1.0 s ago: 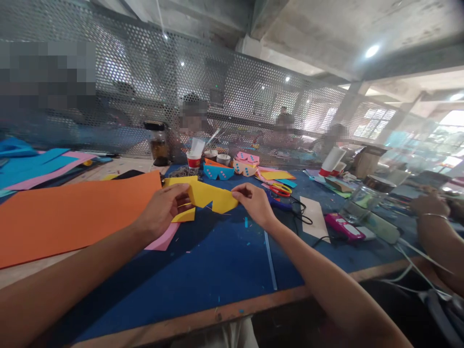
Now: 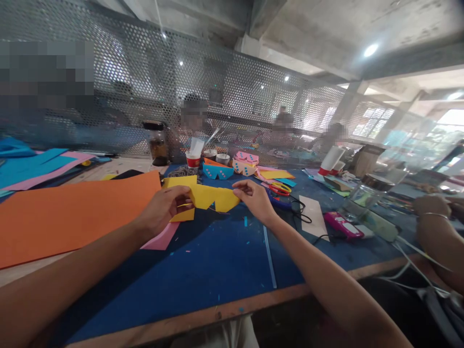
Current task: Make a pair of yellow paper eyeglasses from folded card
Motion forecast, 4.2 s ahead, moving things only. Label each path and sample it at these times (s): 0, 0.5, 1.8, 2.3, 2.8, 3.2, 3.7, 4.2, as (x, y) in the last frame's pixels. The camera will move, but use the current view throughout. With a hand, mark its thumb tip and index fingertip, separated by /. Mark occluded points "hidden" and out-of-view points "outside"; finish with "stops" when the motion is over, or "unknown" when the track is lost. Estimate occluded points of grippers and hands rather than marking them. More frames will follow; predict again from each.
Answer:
left hand: (193, 188)/(191, 190) (190, 188)/(191, 180) (191, 191)/(193, 185) (192, 191)/(193, 185) (194, 190)/(194, 187) (199, 193)/(198, 186) stops

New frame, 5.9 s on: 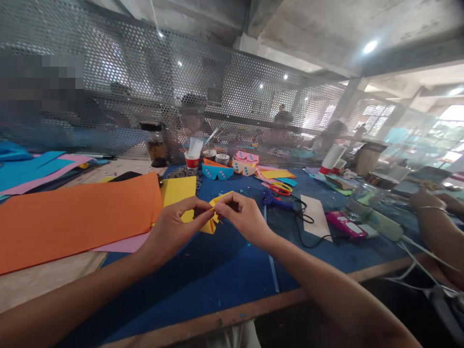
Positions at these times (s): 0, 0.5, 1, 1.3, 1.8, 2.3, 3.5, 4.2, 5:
yellow paper eyeglasses: (211, 217) (210, 218) (205, 207) (200, 202) (200, 202) (200, 202) (206, 197) (213, 204) (201, 246)
left hand: (218, 210)/(214, 216) (216, 211)/(212, 216) (213, 217)/(212, 221) (211, 210)/(207, 215) (212, 210)/(209, 213) (219, 214)/(210, 217) (216, 228)/(221, 233) (216, 238)/(226, 243) (207, 207)/(213, 202)
right hand: (214, 204)/(217, 210) (213, 206)/(217, 210) (210, 214)/(216, 219) (212, 211)/(212, 211) (215, 210)/(212, 208) (216, 211)/(216, 214) (227, 197)/(226, 187) (228, 193)/(228, 190) (215, 204)/(214, 203)

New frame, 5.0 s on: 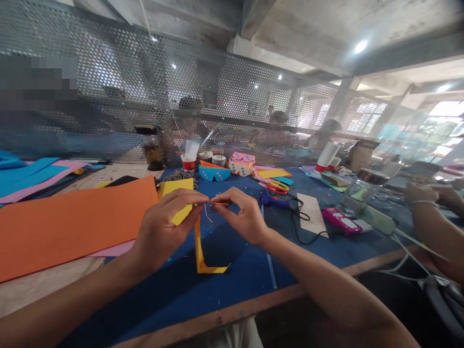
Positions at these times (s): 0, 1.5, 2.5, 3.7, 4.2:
yellow paper eyeglasses: (199, 246) (187, 245) (185, 252) (177, 262) (185, 252)
left hand: (203, 208)/(209, 203) (217, 200)/(220, 202) (219, 197)/(218, 201) (220, 200)/(216, 205) (221, 201)/(215, 204)
right hand: (212, 205)/(210, 204) (221, 198)/(220, 198) (221, 197)/(219, 202) (219, 206)/(215, 207) (213, 205)/(218, 203)

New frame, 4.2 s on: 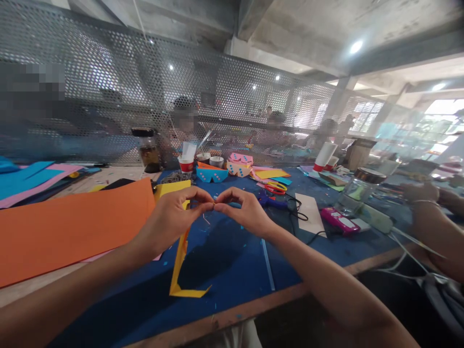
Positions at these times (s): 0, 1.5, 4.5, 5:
yellow paper eyeglasses: (181, 256) (196, 262) (210, 239) (212, 239)
left hand: (217, 203)/(212, 206) (216, 207)/(211, 206) (182, 222)/(182, 225) unknown
right hand: (209, 207)/(215, 205) (217, 201)/(215, 204) (320, 252)/(303, 271) (312, 250)/(294, 264)

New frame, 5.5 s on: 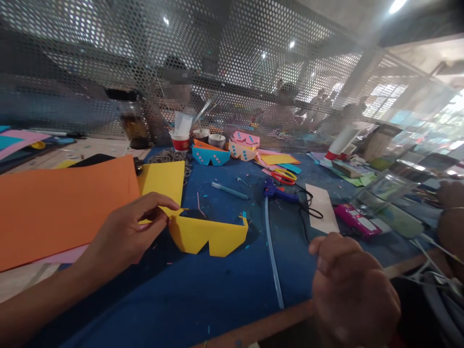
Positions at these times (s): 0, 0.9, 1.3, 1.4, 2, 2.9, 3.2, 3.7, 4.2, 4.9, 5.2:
yellow paper eyeglasses: (209, 234) (208, 233) (210, 234) (209, 234) (211, 228) (212, 221) stops
left hand: (170, 212)/(174, 207) (173, 213)/(178, 208) (174, 215)/(182, 212) (174, 216)/(182, 213) (183, 218)/(184, 216) (178, 208)/(184, 204) (174, 205)/(180, 202) stops
right hand: (371, 264)/(333, 285) (262, 200)/(261, 207) (230, 225)/(233, 224) (229, 228)/(233, 226) (231, 216)/(234, 220) (239, 207)/(238, 214) (244, 200)/(243, 208) (244, 203)/(244, 211) stops

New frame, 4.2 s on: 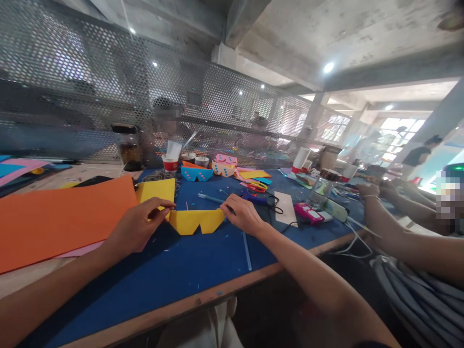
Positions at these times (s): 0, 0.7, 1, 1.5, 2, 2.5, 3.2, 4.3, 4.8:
yellow paper eyeglasses: (198, 220) (198, 220) (199, 220) (198, 220) (199, 219) (201, 210) (206, 210) (206, 222) (206, 222)
left hand: (171, 209)/(174, 208) (171, 208)/(174, 208) (171, 208)/(174, 208) (171, 209)/(174, 208) (172, 209)/(175, 207) (152, 196)/(158, 194) (161, 204)/(166, 202) (160, 205)/(163, 205) (159, 207)/(163, 207)
right hand: (222, 205)/(223, 213) (221, 206)/(222, 212) (222, 206)/(223, 212) (221, 206)/(223, 212) (222, 206)/(223, 212) (220, 207)/(223, 210) (228, 199)/(229, 206) (258, 176)/(260, 172) unknown

